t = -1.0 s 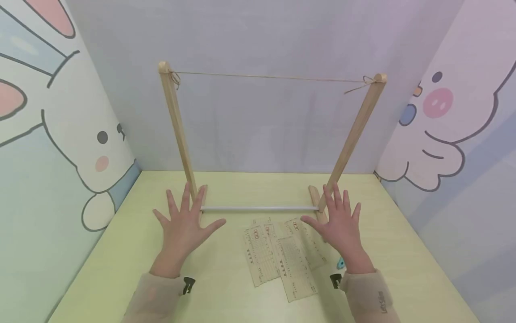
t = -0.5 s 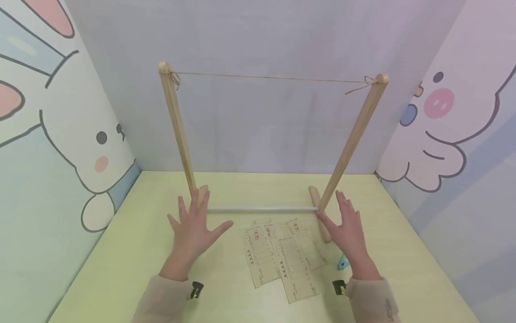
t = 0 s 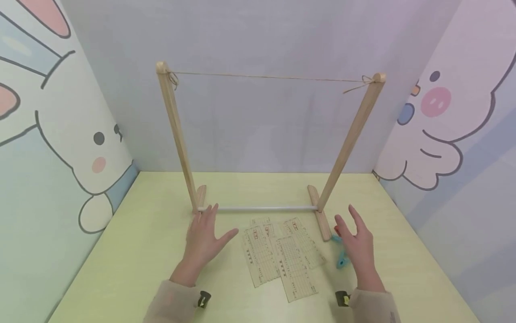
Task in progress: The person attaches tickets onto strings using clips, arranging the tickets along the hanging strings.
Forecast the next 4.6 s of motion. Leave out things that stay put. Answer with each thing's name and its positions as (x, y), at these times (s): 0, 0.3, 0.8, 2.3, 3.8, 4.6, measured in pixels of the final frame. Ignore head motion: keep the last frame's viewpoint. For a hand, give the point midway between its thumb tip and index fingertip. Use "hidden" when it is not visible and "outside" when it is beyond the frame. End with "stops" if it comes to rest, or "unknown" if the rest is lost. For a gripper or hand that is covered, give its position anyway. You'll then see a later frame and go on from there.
left hand: (225, 219) (226, 223) (233, 227) (245, 238) (247, 246) (246, 245)
right hand: (348, 212) (353, 218) (361, 230) (354, 244) (359, 245) (360, 244)

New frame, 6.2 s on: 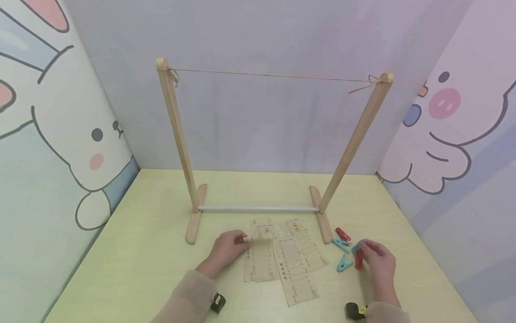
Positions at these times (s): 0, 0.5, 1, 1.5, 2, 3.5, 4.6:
beige paper ticket: (260, 257) (259, 255) (256, 251) (254, 246) (254, 238) (275, 195) (307, 150)
light blue clip: (356, 248) (357, 246) (359, 242) (358, 233) (359, 222) (385, 136) (400, 69)
left hand: (250, 246) (250, 240) (249, 233) (246, 226) (250, 224) (273, 187) (307, 139)
right hand: (367, 243) (367, 242) (370, 238) (368, 229) (367, 217) (394, 133) (413, 60)

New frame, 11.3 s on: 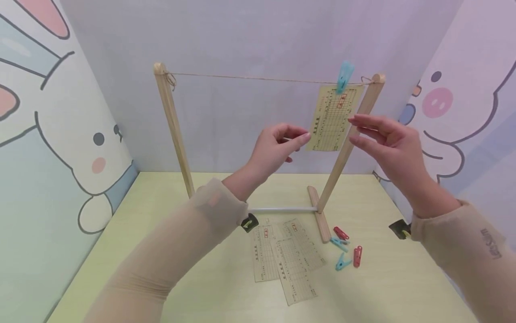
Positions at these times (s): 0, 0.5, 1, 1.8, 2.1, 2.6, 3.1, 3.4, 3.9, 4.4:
left hand: (311, 135) (306, 146) (303, 157) (296, 172) (294, 181) (286, 195) (285, 205) (286, 211) (282, 221) (280, 228)
right hand: (357, 127) (355, 149) (354, 160) (353, 184) (351, 192) (348, 200) (345, 209) (346, 214) (350, 221) (353, 224)

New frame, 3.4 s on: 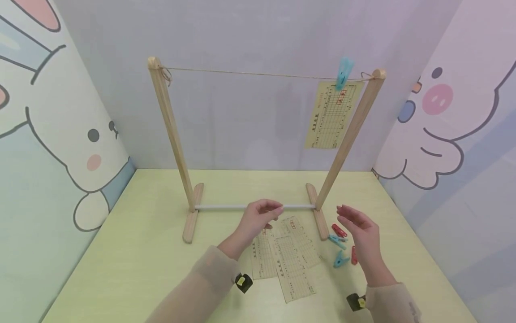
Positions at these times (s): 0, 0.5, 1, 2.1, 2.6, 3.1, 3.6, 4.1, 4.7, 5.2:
left hand: (284, 209) (280, 220) (278, 226) (280, 236) (282, 241) (282, 243) (282, 245) stops
right hand: (344, 212) (348, 219) (351, 222) (354, 224) (353, 225) (352, 227) (348, 228) (344, 230) stops

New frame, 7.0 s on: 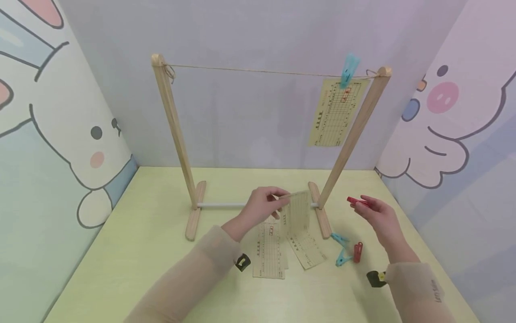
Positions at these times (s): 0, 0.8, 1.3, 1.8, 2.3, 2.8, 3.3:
beige paper ticket: (294, 215) (294, 211) (298, 201) (299, 188) (296, 170) (293, 153) (293, 129)
red clip: (357, 202) (366, 183) (366, 171) (362, 164) (364, 154) (369, 139) (380, 109)
left hand: (292, 200) (292, 191) (292, 180) (294, 166) (293, 147) (289, 127) (291, 101)
right hand: (361, 201) (369, 183) (369, 172) (364, 167) (366, 155) (372, 140) (382, 111)

